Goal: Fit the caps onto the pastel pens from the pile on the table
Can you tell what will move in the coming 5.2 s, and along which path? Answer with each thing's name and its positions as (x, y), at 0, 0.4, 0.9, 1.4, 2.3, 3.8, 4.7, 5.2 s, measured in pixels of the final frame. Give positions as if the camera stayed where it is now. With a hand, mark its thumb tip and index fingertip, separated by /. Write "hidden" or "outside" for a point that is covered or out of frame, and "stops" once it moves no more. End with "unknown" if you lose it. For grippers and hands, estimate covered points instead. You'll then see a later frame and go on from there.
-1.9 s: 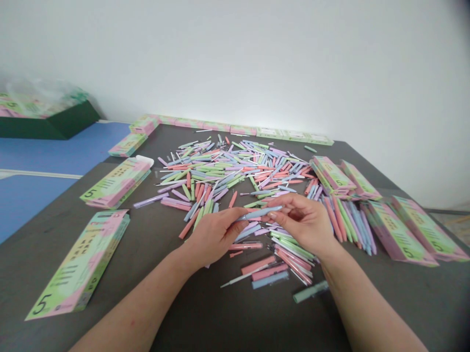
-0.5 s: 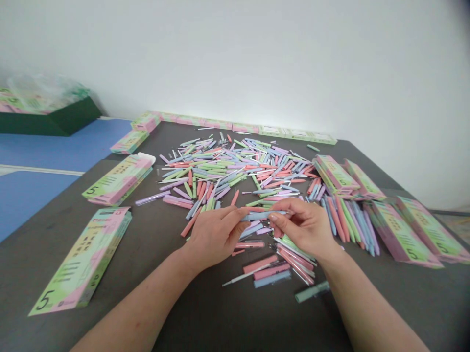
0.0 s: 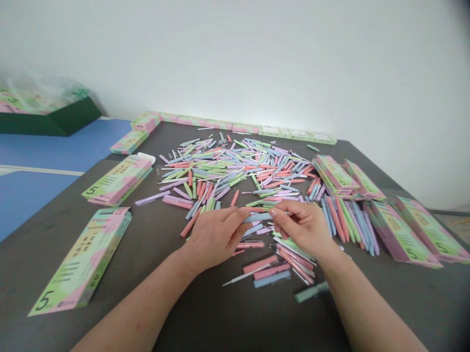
light blue pen cap (tapered front section): (278, 214) (280, 214) (278, 216) (276, 214) (276, 222) (265, 211) stops
light blue pen barrel: (254, 218) (257, 217) (255, 218) (255, 217) (252, 218) (246, 208) (245, 206) (244, 205)
left hand: (250, 226)/(252, 216) (248, 225)/(257, 215) (247, 224)/(257, 214) (246, 224)/(255, 214) (246, 222)/(251, 213) (233, 212)/(243, 202) (232, 209)/(241, 198) (231, 208)/(239, 196)
right hand: (269, 213)/(270, 224) (274, 218)/(271, 215) (272, 221)/(271, 218) (269, 217)/(269, 215) (271, 224)/(258, 217) (271, 216)/(263, 219) (269, 214)/(262, 213) (269, 214)/(262, 212)

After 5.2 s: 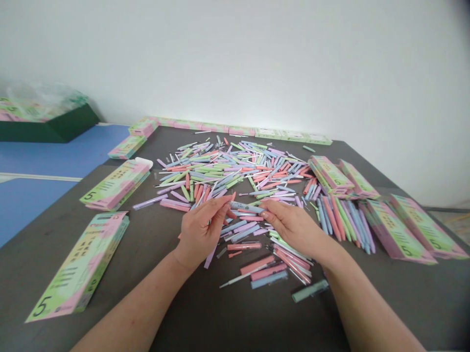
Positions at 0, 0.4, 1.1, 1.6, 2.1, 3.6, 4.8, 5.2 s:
light blue pen cap (tapered front section): (257, 210) (254, 218) (271, 226) (270, 221) (279, 218) (277, 220) (270, 220) (268, 217)
light blue pen barrel: (239, 206) (242, 215) (251, 225) (251, 224) (253, 221) (252, 222) (250, 222) (246, 221)
left hand: (226, 210)/(234, 198) (244, 223)/(246, 202) (247, 230)/(249, 220) (248, 229)/(249, 222) (246, 227)/(248, 218) (246, 227)/(248, 221) (246, 228)/(250, 221) (245, 226)/(246, 214)
right hand: (264, 214)/(258, 213) (257, 221)/(249, 215) (269, 231)/(252, 218) (267, 227)/(261, 221) (270, 224)/(265, 216) (266, 228)/(265, 222) (268, 226)/(265, 218) (265, 224)/(261, 216)

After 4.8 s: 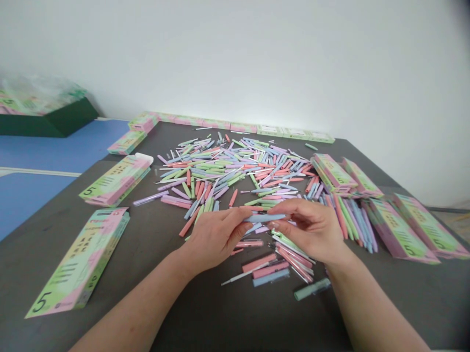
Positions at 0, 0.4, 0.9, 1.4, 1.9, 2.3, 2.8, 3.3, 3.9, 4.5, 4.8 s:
light blue pen cap (tapered front section): (274, 217) (271, 214) (270, 215) (269, 213) (267, 214) (263, 210) (271, 206) (295, 194) (295, 205) (284, 203) (302, 196)
light blue pen barrel: (253, 219) (249, 218) (249, 219) (249, 217) (249, 218) (242, 216) hidden hidden hidden (243, 219) (245, 217)
thin white pen refill: hidden hidden hidden hidden hidden hidden (251, 212) (257, 207) (255, 206) (256, 211) (267, 205)
left hand: (248, 225)/(253, 218) (248, 224)/(249, 211) (249, 226)/(246, 218) (248, 222)/(244, 221) (248, 223)/(240, 221) (245, 221)/(242, 216) (243, 218)/(242, 215) (242, 217)/(242, 214) (240, 216)/(241, 215) (246, 223)/(249, 212) (245, 223)/(252, 210)
right hand: (271, 224)/(269, 215) (268, 222)/(265, 213) (265, 218)/(264, 218) (263, 217)/(258, 215) (261, 216)/(258, 216) (263, 210)/(264, 216) (276, 203)/(275, 203) (304, 190)/(299, 187) (294, 183)/(292, 193) (268, 202)/(264, 204) (287, 192)/(284, 194)

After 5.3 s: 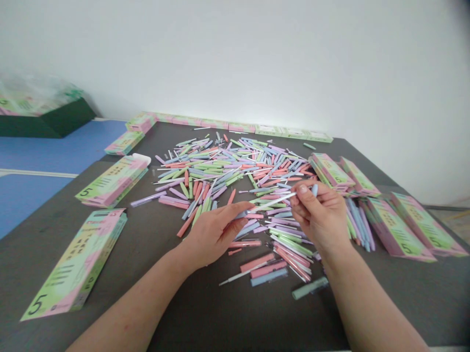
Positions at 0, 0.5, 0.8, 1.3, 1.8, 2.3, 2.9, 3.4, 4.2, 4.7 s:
light blue pen cap (tapered front section): (314, 191) (296, 196) (293, 194) (282, 211) (271, 224) (293, 211) (295, 213) (293, 213) (277, 215) (312, 202)
light blue pen barrel: (242, 214) (247, 219) (251, 226) (243, 235) (246, 232) (271, 220) (274, 222) (272, 223) (253, 224) (249, 223)
thin white pen refill: (273, 202) (268, 206) (271, 207) (268, 208) (271, 199) (298, 184) (300, 181) (299, 182) (274, 206) (273, 210)
left hand: (244, 222)/(252, 209) (245, 224)/(254, 210) (255, 228)/(257, 221) (253, 226)/(256, 219) (254, 226)/(252, 225) (254, 241)/(270, 222) (261, 253)/(272, 237) (261, 253)/(269, 242) (256, 231)/(257, 239) (255, 229)/(258, 228)
right hand: (298, 187)/(296, 192) (281, 194)/(278, 197) (281, 191)/(277, 199) (275, 192)/(272, 203) (263, 204)/(254, 216) (287, 191)/(279, 202) (288, 191)/(280, 203) (287, 192)/(282, 205) (259, 217)/(254, 210) (294, 200)/(286, 193)

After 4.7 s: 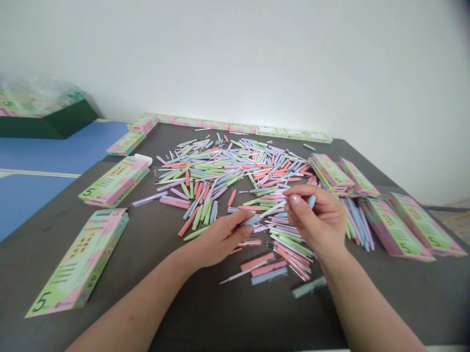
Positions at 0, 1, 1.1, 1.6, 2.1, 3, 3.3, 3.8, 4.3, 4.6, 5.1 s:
light blue pen cap (tapered front section): (311, 201) (296, 204) (297, 203) (293, 205) (307, 194) (277, 205) (261, 210) (267, 213) stops
thin white pen refill: (272, 209) (260, 209) (259, 209) (257, 209) (257, 207) (256, 214) hidden hidden hidden hidden hidden
left hand: (255, 228)/(258, 227) (248, 220)/(256, 215) (248, 219)/(253, 216) (247, 218)/(252, 216) (246, 218)/(251, 215) (248, 220)/(251, 220) (247, 222)/(249, 213) (246, 224)/(244, 217) stops
right hand: (293, 199)/(285, 192) (280, 197)/(270, 197) (282, 198)/(271, 194) (272, 203)/(269, 202) (326, 173)/(313, 189) (290, 195)/(277, 199) (268, 206)/(265, 205) (261, 216)/(259, 213) (259, 218)/(258, 214) (256, 218)/(257, 216) (263, 219)/(260, 211)

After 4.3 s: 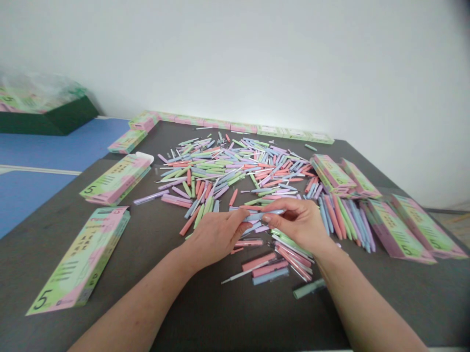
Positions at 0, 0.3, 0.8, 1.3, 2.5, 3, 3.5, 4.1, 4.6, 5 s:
light blue pen cap (tapered front section): (269, 214) (269, 214) (268, 213) (268, 214) (268, 213) (266, 213) (270, 206) (289, 204) (292, 204) (285, 205)
right hand: (262, 218)/(261, 214) (259, 218)/(260, 216) (266, 219)/(263, 211) (265, 218)/(263, 216) (264, 220)/(261, 212) (261, 216)/(262, 218) (270, 207)/(269, 205) (287, 190)/(286, 196) (272, 200)/(266, 200) (268, 202)/(261, 203)

